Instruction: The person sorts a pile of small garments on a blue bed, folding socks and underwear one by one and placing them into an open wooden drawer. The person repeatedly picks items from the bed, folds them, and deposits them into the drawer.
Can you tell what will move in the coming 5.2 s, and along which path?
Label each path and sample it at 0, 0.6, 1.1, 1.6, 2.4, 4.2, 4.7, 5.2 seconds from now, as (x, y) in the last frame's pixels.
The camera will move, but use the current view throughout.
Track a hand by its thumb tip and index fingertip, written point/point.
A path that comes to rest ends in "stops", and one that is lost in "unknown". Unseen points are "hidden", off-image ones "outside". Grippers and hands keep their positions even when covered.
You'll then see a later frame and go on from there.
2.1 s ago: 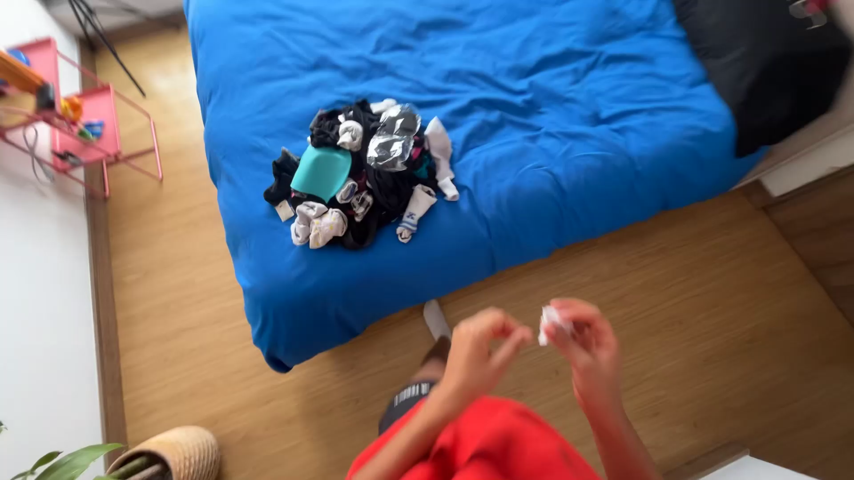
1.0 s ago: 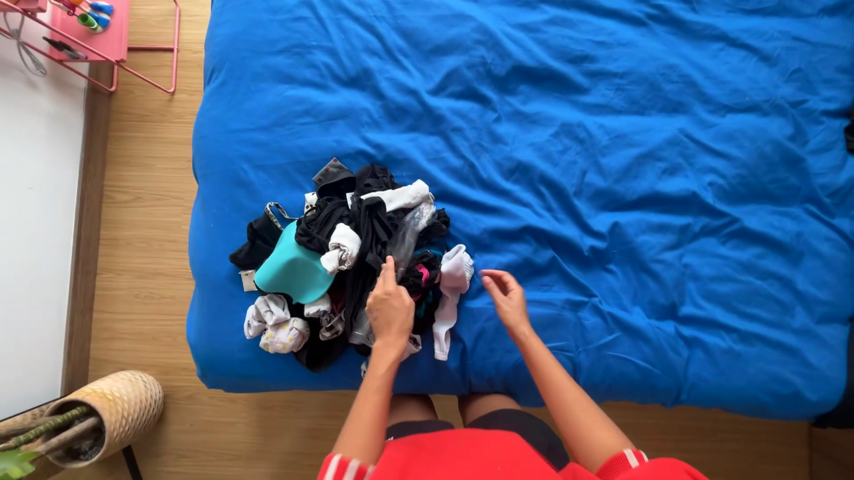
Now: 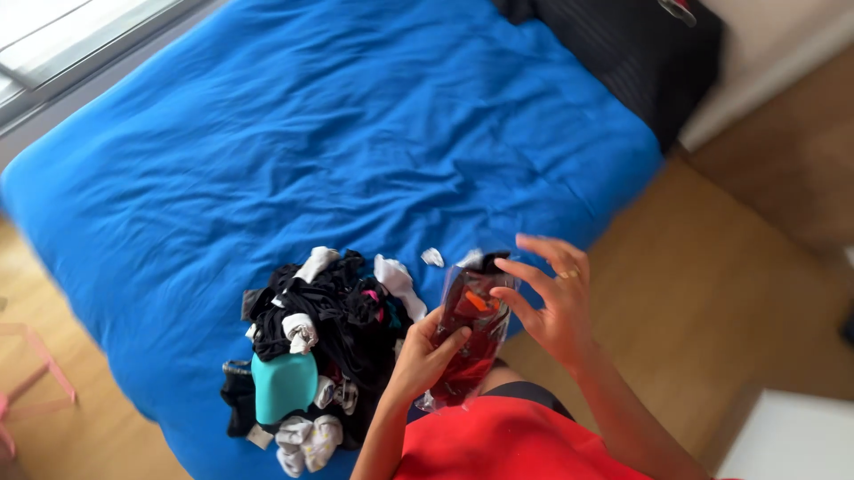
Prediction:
black garment in clear plastic bag: (470, 331) outside outside hidden hidden hidden hidden hidden
left hand: (468, 328)/(474, 310) outside outside outside unknown
right hand: (495, 289)/(499, 263) outside outside outside unknown

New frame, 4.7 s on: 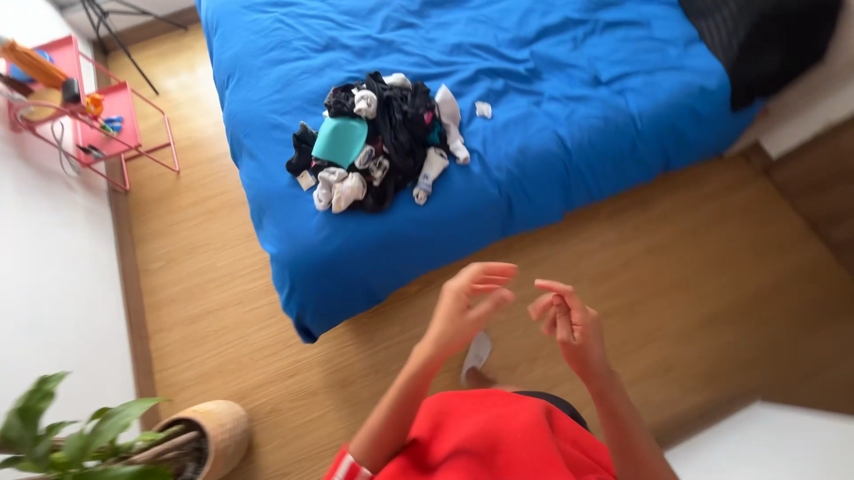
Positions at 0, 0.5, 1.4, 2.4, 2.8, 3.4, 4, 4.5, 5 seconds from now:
white sock with blue stripes: (430, 175) (430, 175) (416, 92) (375, 139) (348, 184) (393, 93) (546, 138) (662, 226) (618, 270)
white sock with blue stripes: (364, 157) (364, 157) (364, 157) (364, 157) (362, 156) (388, 50) (572, 101) (691, 209) (681, 256)
left hand: (512, 301)/(511, 272) (441, 220)/(438, 221) (424, 78)/(414, 82) (325, 110)/(339, 135) (349, 150)/(343, 166) (396, 65)/(390, 72) (548, 103)/(547, 108) (672, 230)/(668, 228) (669, 247)/(659, 257)
right hand: (555, 300)/(535, 289) (480, 166)/(469, 150) (433, 76)/(427, 68) (414, 129)/(403, 128) (372, 154)/(372, 154) (412, 61)/(410, 68) (593, 99)/(600, 98) (674, 224)/(681, 217) (698, 271)/(701, 275)

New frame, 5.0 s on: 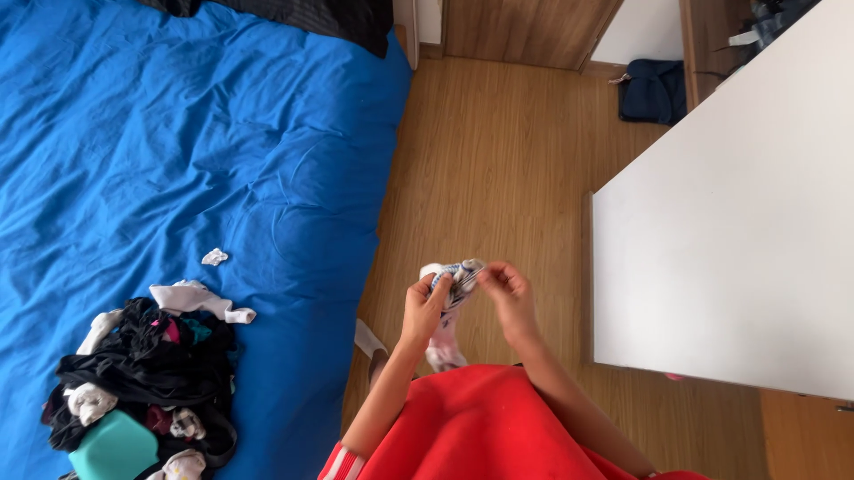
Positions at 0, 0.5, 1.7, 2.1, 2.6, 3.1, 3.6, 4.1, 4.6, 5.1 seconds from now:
white sock with blue stripes: (442, 313) (389, 319) (457, 279) (454, 294) (457, 281) (470, 293) (489, 321) (530, 392) outside outside
white sock with blue stripes: (462, 277) (480, 273) (480, 258) (480, 260) (464, 270) (471, 293) (491, 321) (534, 397) outside outside
left hand: (449, 272)/(452, 285) (430, 283)/(427, 286) (450, 276)/(454, 250) (452, 278)/(445, 276) (454, 269)/(454, 274) (447, 272)/(450, 279) (485, 289)/(489, 294) (501, 314)/(507, 349) outside outside
right hand: (482, 270)/(487, 270) (518, 275)/(529, 246) (488, 261)/(480, 249) (493, 264)/(495, 253) (472, 282)/(480, 272) (475, 282)/(471, 279) (514, 282)/(515, 293) (549, 353)/(554, 377) outside outside

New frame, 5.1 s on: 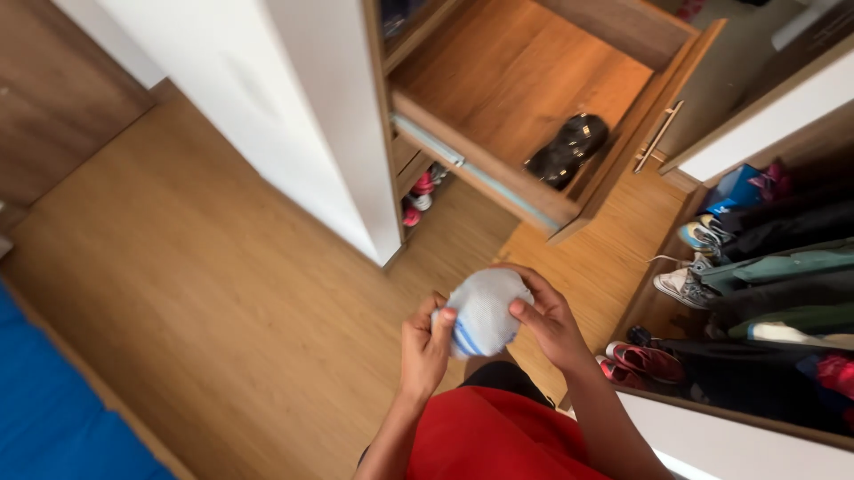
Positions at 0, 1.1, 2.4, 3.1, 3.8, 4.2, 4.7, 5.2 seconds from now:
white sock with blue stripes: (483, 312) (557, 172) stops
white sock with blue stripes: (483, 312) (557, 172) stops
left hand: (453, 309)/(455, 320) (532, 158)/(522, 151) outside outside outside outside outside outside
right hand: (512, 301)/(506, 262) (585, 94)/(574, 84) outside outside outside outside outside outside

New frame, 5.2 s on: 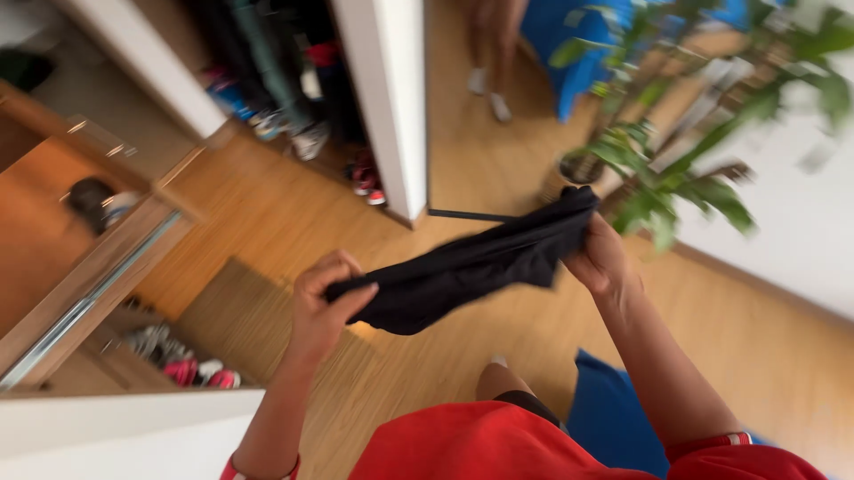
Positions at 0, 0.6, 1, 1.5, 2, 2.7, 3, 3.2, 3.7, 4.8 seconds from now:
black strappy bra top: (460, 271) (429, 184) (332, 166) (269, 176) (185, 98) (171, 82) (184, 85) (198, 95) (156, 64) (47, 202)
left hand: (375, 286)/(353, 299) (375, 139)/(370, 147) (284, 111)/(279, 124) (203, 200)/(174, 212) (75, 136)/(60, 146) (31, 62)/(28, 91) (55, 113)/(48, 133) (116, 123)/(115, 137) (155, 72)/(60, 61) (30, 192)/(22, 232)
right hand: (575, 209)/(572, 207) (396, 121)/(382, 103) (357, 116)/(370, 110) (323, 121)/(338, 115) (242, 7)/(241, 11) (235, 5)/outside outside (205, 18)/(209, 6) (152, 14)/outside (50, 197)/(35, 204)

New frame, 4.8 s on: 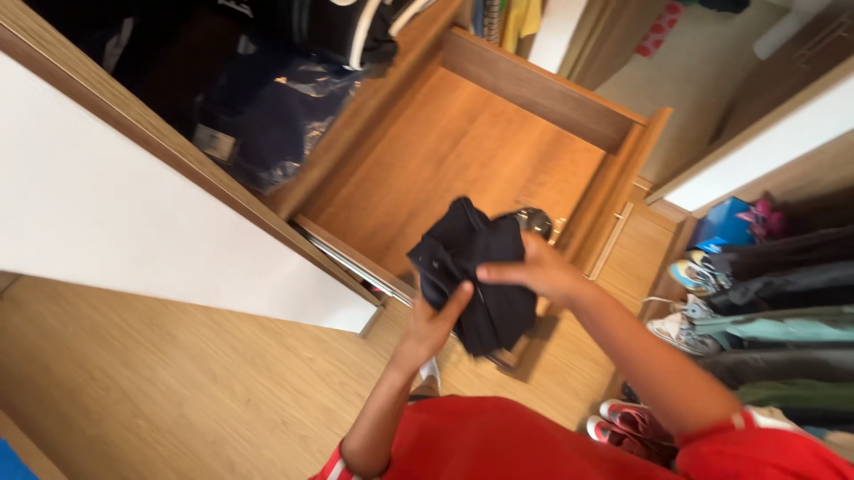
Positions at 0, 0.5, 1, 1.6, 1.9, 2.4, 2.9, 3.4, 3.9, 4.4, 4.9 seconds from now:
black strappy bra top: (476, 273) (413, 250) (405, 257) hidden hidden hidden hidden hidden hidden hidden hidden
left hand: (474, 286)/(436, 260) (397, 239)/(359, 205) (382, 260)/(359, 240) outside outside outside outside outside outside outside outside
right hand: (479, 284)/(480, 246) (407, 262)/(385, 210) (380, 258)/(350, 240) outside outside outside outside outside outside outside outside

